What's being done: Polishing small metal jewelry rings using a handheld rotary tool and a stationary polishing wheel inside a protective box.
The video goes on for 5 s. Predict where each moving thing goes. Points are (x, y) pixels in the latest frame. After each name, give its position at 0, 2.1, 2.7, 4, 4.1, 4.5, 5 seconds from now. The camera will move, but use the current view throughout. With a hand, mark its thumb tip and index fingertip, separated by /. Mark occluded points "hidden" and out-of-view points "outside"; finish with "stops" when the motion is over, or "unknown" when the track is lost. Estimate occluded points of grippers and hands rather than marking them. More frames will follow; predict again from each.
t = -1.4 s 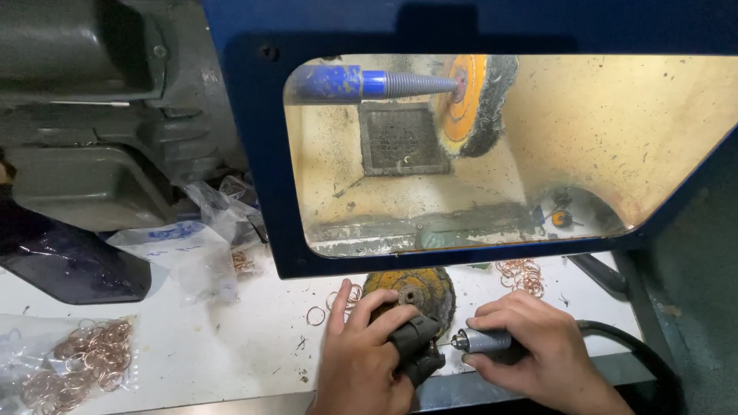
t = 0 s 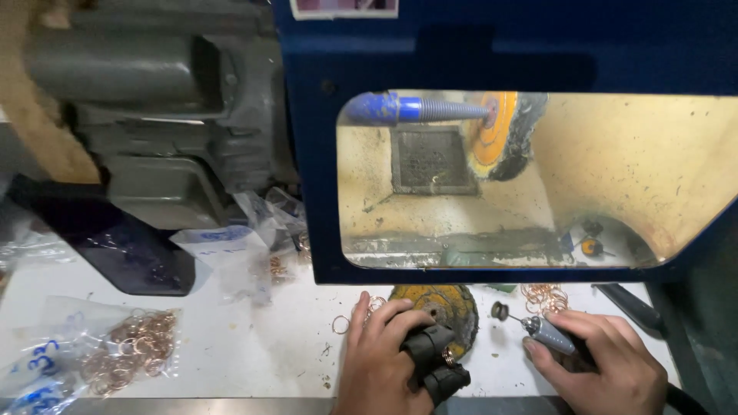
small bunch of copper rings: hidden hidden hidden (560, 317) (561, 317) (563, 322) (442, 341)
left hand: (442, 377)/(438, 347) (315, 339)/(321, 318) (364, 352)/(370, 327) (392, 364)/(392, 331) (387, 358)/(392, 332) (399, 366)/(397, 335) (407, 379)/(402, 336)

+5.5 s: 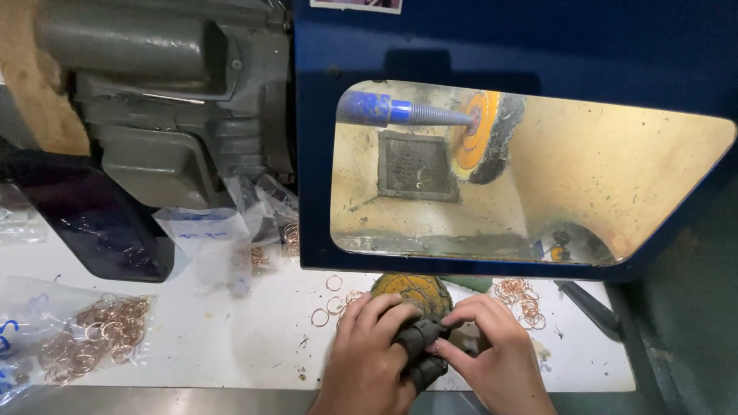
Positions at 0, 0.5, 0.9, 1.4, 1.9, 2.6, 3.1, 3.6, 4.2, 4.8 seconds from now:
small copper ring: (516, 335) (516, 335) (516, 335) (517, 336) (475, 346) (435, 324) stops
left hand: (422, 365)/(426, 326) (422, 367)/(421, 333) (416, 370)/(420, 339) (414, 374)/(412, 348) (416, 371)/(416, 341) (417, 367)/(416, 335) (412, 369)/(420, 314) (417, 364)/(417, 318) (416, 364)/(407, 337) (402, 363)/(413, 328)
right hand: (432, 343)/(446, 328) (453, 330)/(466, 326) (529, 330)/(532, 319) (521, 343)/(518, 324) (483, 348)/(477, 338) (448, 354)/(452, 340) (433, 338)/(428, 331) (431, 331)/(440, 317) (448, 327)/(445, 309) (454, 377)/(429, 351)

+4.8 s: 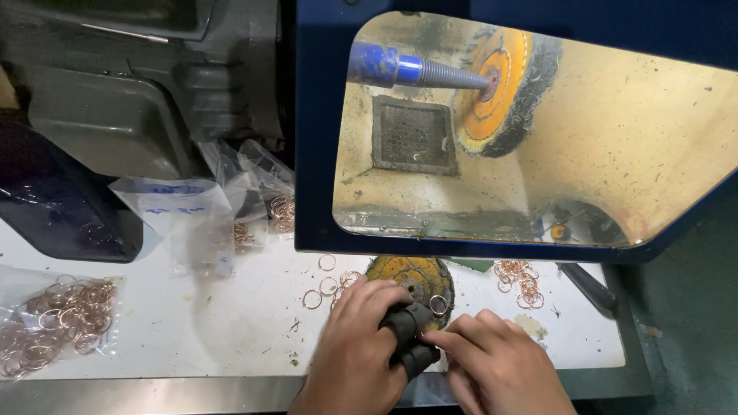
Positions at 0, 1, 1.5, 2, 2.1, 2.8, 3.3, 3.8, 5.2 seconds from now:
small bunch of copper rings: (420, 337) (425, 336) (429, 332) (430, 334) (432, 332) (428, 336) (429, 337) (432, 337) (434, 343)
small copper ring: (438, 304) (439, 306) (440, 329) hidden hidden hidden hidden hidden hidden
left hand: (400, 349)/(413, 312) (416, 354)/(410, 326) (402, 354)/(413, 319) (399, 358)/(404, 341) (398, 361)/(404, 342) (401, 357)/(405, 343) (405, 352)/(413, 323) (413, 353)/(416, 328) (427, 363)/(426, 334)
right hand: (453, 361)/(428, 335) (446, 307)/(441, 292) (445, 338)/(451, 337) (441, 341)/(455, 342) (441, 342)/(459, 342) (432, 341)/(449, 329) (440, 337)/(465, 326) (442, 334)/(454, 317) unknown

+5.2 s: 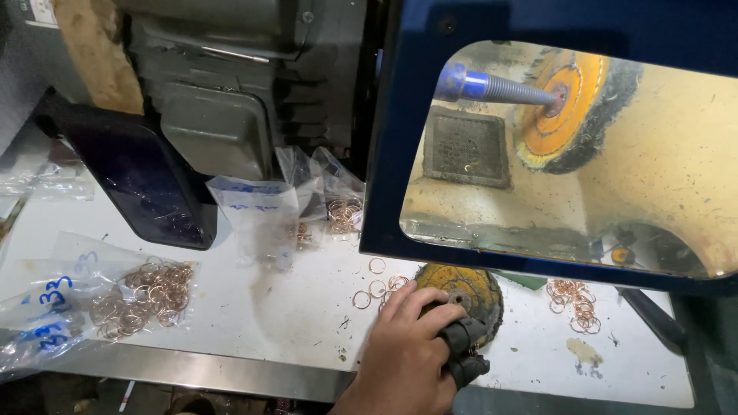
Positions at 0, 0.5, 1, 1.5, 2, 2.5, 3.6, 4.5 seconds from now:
gray handheld rotary tool: hidden hidden (570, 395) (569, 323) (545, 358) (530, 350) stops
left hand: (465, 369)/(465, 340) (456, 365)/(464, 333) (451, 360)/(460, 333) (450, 357)/(457, 329) (450, 351)/(460, 320) (454, 352)/(463, 330) (461, 353)/(469, 333) (461, 354)/(471, 332)

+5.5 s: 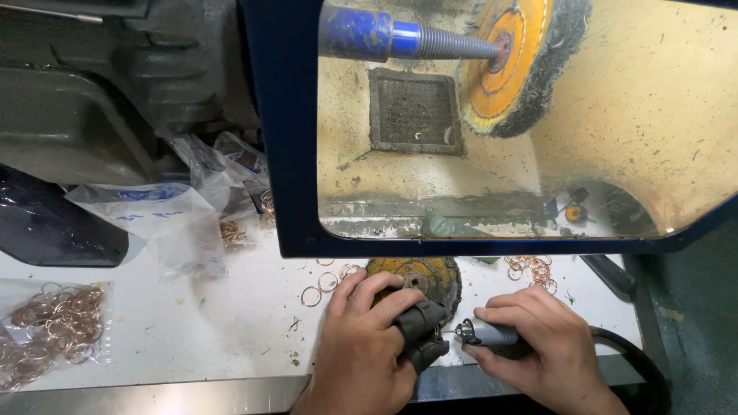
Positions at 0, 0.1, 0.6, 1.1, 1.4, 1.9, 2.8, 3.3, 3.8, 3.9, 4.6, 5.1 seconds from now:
gray handheld rotary tool: (492, 333) (493, 334) (493, 329) (499, 332) (507, 328) (509, 326) (490, 334) (491, 333) (506, 332) (517, 324) (513, 320) (481, 329)
left hand: (413, 351)/(428, 323) (412, 352)/(427, 323) (422, 347)/(429, 323) (414, 348)/(419, 325) (437, 347)/(421, 313) (432, 348)/(421, 320) (415, 350)/(422, 328) (405, 352)/(422, 333) (418, 350)/(423, 324) (410, 350)/(423, 324) (340, 329)/(316, 281) (400, 361)/(378, 293)
right hand: (465, 347)/(477, 314) (467, 347)/(478, 316) (465, 342)/(476, 312) (470, 344)/(484, 313) (476, 336)/(497, 310) (479, 330)/(500, 307) (462, 350)/(474, 314) (465, 349)/(475, 314) (474, 340)/(493, 311) (482, 329)/(507, 306) (480, 322)/(508, 298) (452, 335)/(473, 307)

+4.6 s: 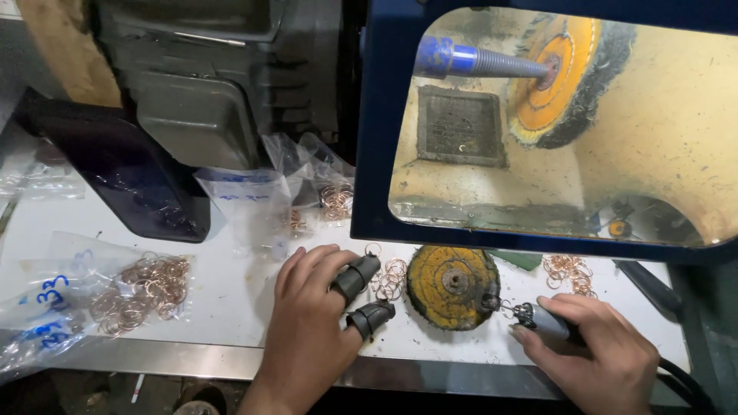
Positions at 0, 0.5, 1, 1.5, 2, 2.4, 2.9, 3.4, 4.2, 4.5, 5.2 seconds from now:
gray handheld rotary tool: (549, 323) (517, 327) (514, 329) (516, 332) (514, 332) (517, 329) (537, 316) (541, 315) (655, 323) (621, 301) (629, 307)
left hand: (383, 314)/(364, 269) (438, 348)/(422, 282) (461, 341)/(452, 315) (470, 339)/(486, 294) (469, 340)/(493, 293) (450, 336)/(471, 296) (446, 339)/(476, 306) (413, 319)/(407, 285) (365, 333)/(373, 313) (377, 331)/(373, 300) (376, 340)/(367, 297)
right hand: (515, 323)/(545, 301) (487, 332)/(510, 305) (489, 335)/(508, 310) (490, 341)/(510, 312) (492, 341)/(511, 314) (491, 336)/(512, 309) (504, 316)/(537, 296) (509, 315)/(542, 295) (624, 319)/(650, 303) (595, 302)/(614, 281) (596, 308)/(620, 284)

